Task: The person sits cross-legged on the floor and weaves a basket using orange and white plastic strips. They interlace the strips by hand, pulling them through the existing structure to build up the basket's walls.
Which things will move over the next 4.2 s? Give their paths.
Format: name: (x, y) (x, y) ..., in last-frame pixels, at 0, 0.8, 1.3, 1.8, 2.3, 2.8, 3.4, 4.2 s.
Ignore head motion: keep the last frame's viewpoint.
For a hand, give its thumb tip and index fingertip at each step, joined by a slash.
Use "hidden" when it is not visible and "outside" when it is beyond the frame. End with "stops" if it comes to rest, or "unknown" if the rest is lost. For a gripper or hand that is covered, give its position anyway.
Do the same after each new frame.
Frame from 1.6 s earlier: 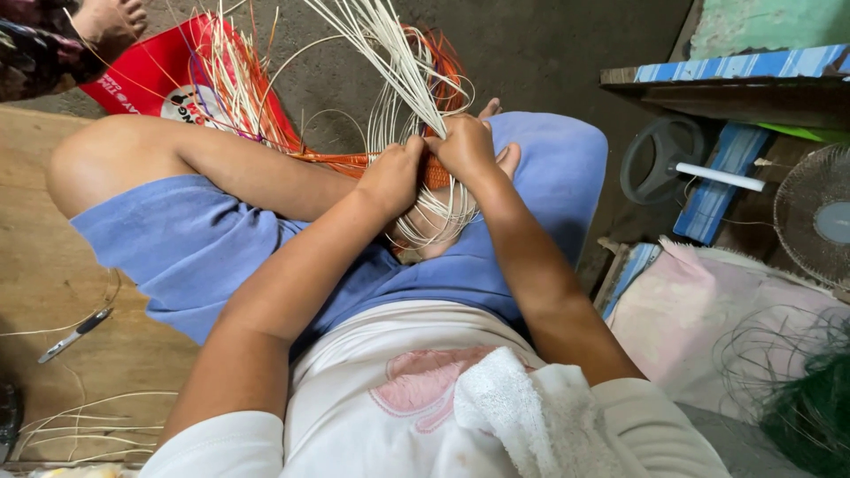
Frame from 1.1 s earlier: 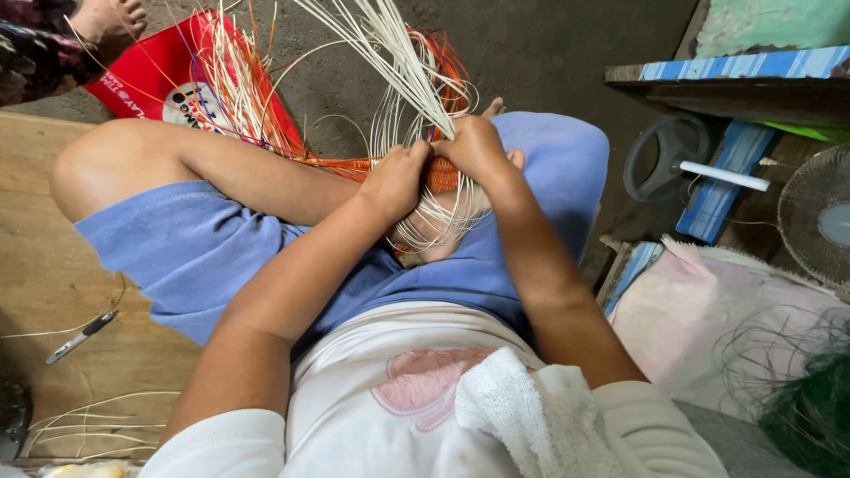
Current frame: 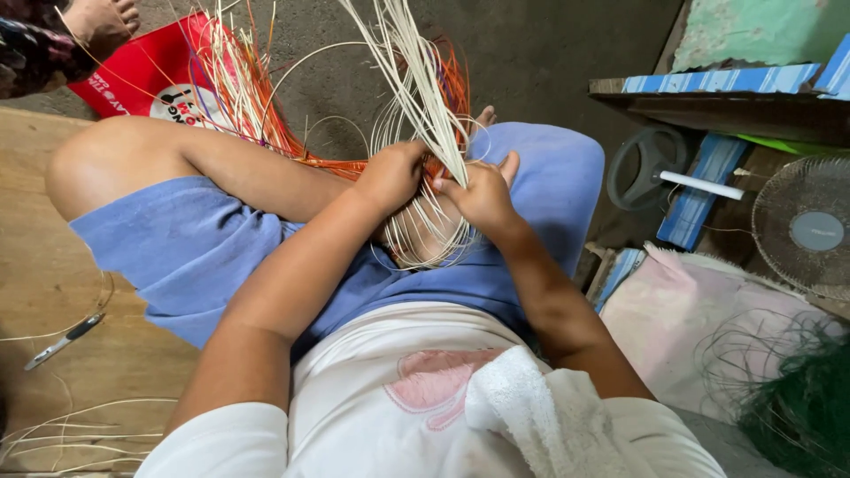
left hand: (420, 160)/(426, 154) (431, 148)/(432, 149) (427, 179)/(434, 177) (433, 196)/(448, 190) (435, 196)/(446, 197) (436, 196)/(451, 195) stops
right hand: (434, 182)/(445, 181) (418, 196)/(467, 121) (429, 207)/(445, 204) (474, 137)/(474, 137) (458, 149)/(465, 156) (464, 162)/(457, 156) (457, 168)/(460, 157) (456, 171)/(455, 160)

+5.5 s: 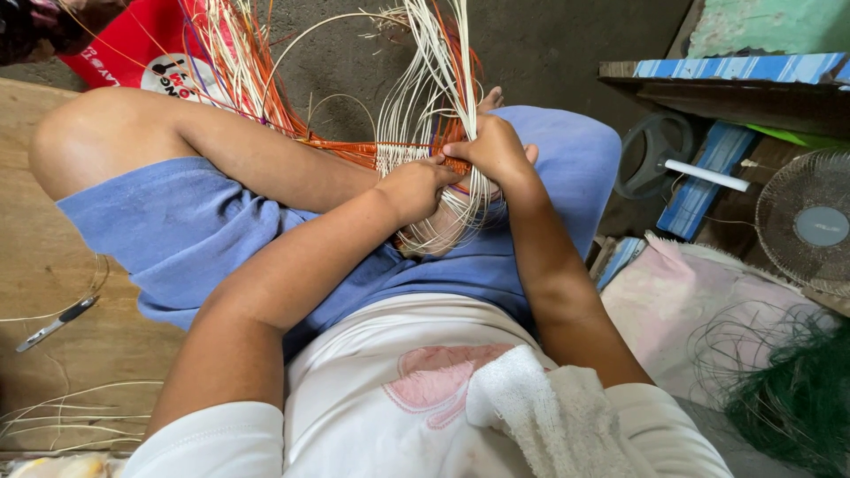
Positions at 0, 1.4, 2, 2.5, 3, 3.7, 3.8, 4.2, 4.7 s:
left hand: (443, 185)/(463, 182) (444, 169)/(461, 162) (461, 143)/(458, 141) (468, 191)/(481, 174) (455, 191)/(477, 177) (455, 190)/(478, 178) (455, 190)/(478, 178) (454, 191)/(477, 179) (460, 192)/(485, 175)
right hand: (455, 161)/(465, 141) (462, 147)/(475, 145) (458, 186)/(469, 184) (480, 167)/(478, 174) (472, 141)/(487, 138) (485, 147)/(491, 145) (486, 143)/(493, 141) (475, 147)/(485, 129) (501, 177)/(501, 148)

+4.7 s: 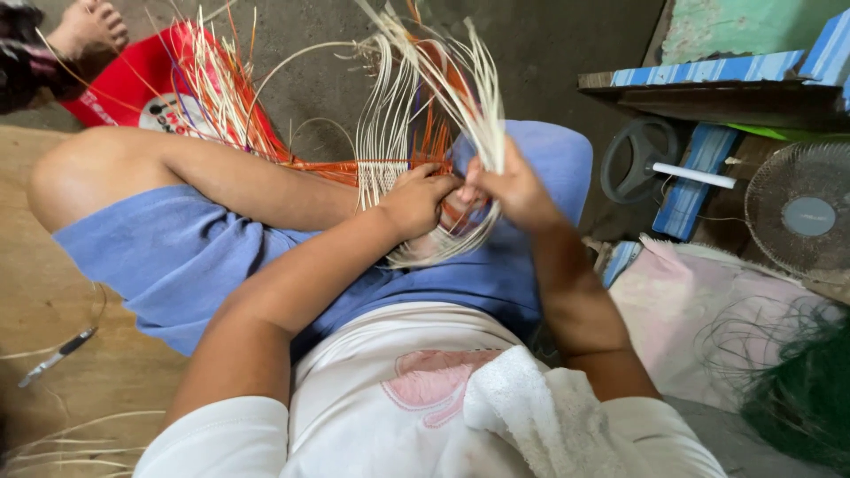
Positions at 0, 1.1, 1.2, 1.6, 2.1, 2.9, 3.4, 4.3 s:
orange and white partly woven basket: (404, 173) (422, 159) (418, 158) (402, 157) (395, 164) (386, 168) (396, 164) (397, 161)
left hand: (438, 197)/(461, 180) (549, 285)/(543, 271) (558, 312)/(551, 304) (430, 241)/(427, 226) (366, 157)/(361, 152) (367, 149)/(363, 142) (372, 154)/(368, 150) (361, 144)/(363, 142)

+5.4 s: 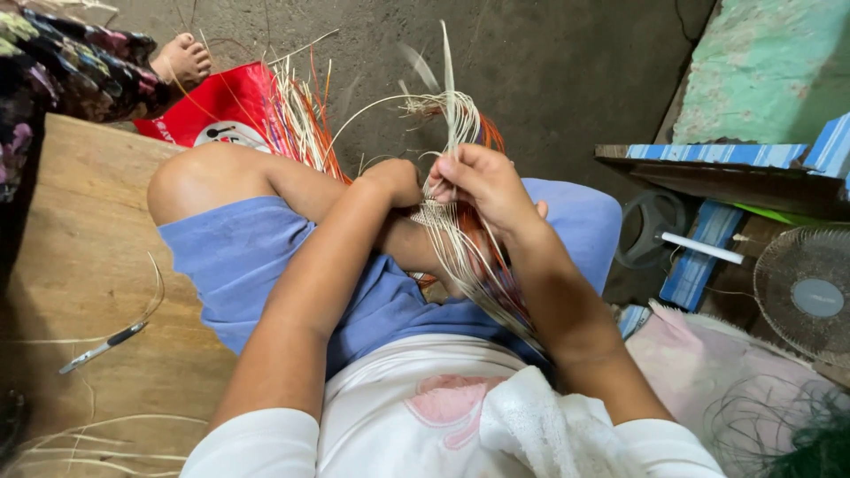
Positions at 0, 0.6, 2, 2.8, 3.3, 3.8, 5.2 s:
right hand: (439, 162)/(437, 169) (473, 169)/(474, 169) (411, 204)/(440, 176) (417, 190)/(436, 174) (423, 167)/(435, 162) (421, 196)/(441, 179) (425, 172)/(439, 163)

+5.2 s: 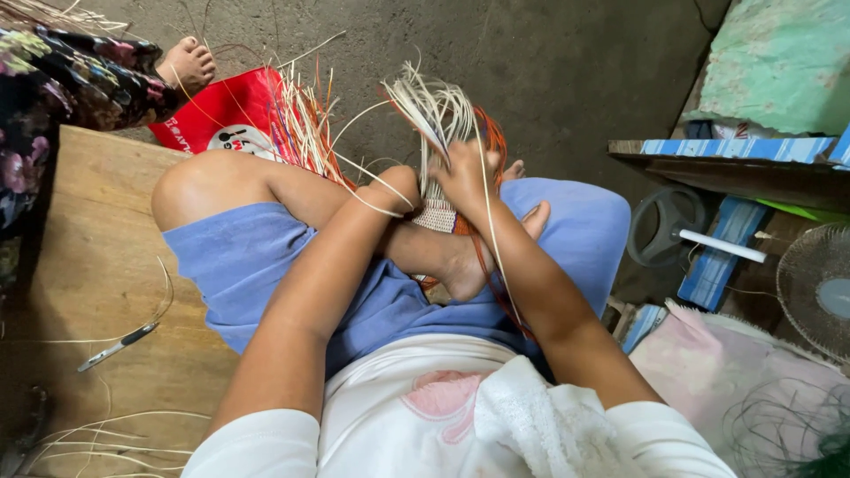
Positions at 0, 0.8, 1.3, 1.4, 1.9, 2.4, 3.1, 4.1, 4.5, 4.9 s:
left hand: (421, 198)/(416, 194) (415, 193)/(412, 192) (419, 193)/(419, 187) (420, 194)/(419, 188) (421, 195)/(420, 191) (418, 194)/(416, 191) (422, 196)/(414, 189) (431, 192)/(416, 177) (431, 194)/(419, 180) (412, 180)/(401, 183)
right hand: (430, 172)/(444, 163) (431, 176)/(444, 172) (429, 196)/(447, 189) (424, 215)/(444, 209) (430, 192)/(450, 182) (439, 174)/(452, 171) (429, 210)/(447, 197) (436, 164)/(449, 162) (437, 186)/(456, 187) (428, 193)/(446, 190)

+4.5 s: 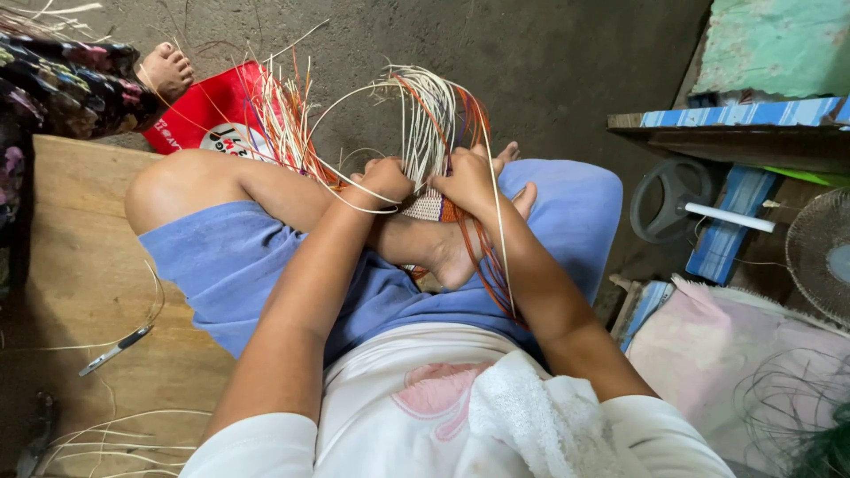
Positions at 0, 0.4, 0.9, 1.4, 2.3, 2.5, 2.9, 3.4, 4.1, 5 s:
left hand: (424, 185)/(412, 171) (403, 172)/(393, 176) (416, 184)/(407, 188) (415, 186)/(415, 186) (418, 190)/(419, 188) (416, 188)/(420, 186) (414, 189)/(419, 190) (420, 193)/(421, 188) (413, 197)/(416, 194) (417, 187)/(419, 181)
right hand: (429, 177)/(449, 177) (421, 185)/(439, 180) (424, 193)/(440, 188) (440, 144)/(450, 144) (432, 194)/(447, 191) (440, 147)/(448, 144) (428, 189)/(442, 185) (424, 176)/(445, 168) (439, 162)/(447, 161) (434, 185)/(448, 185)

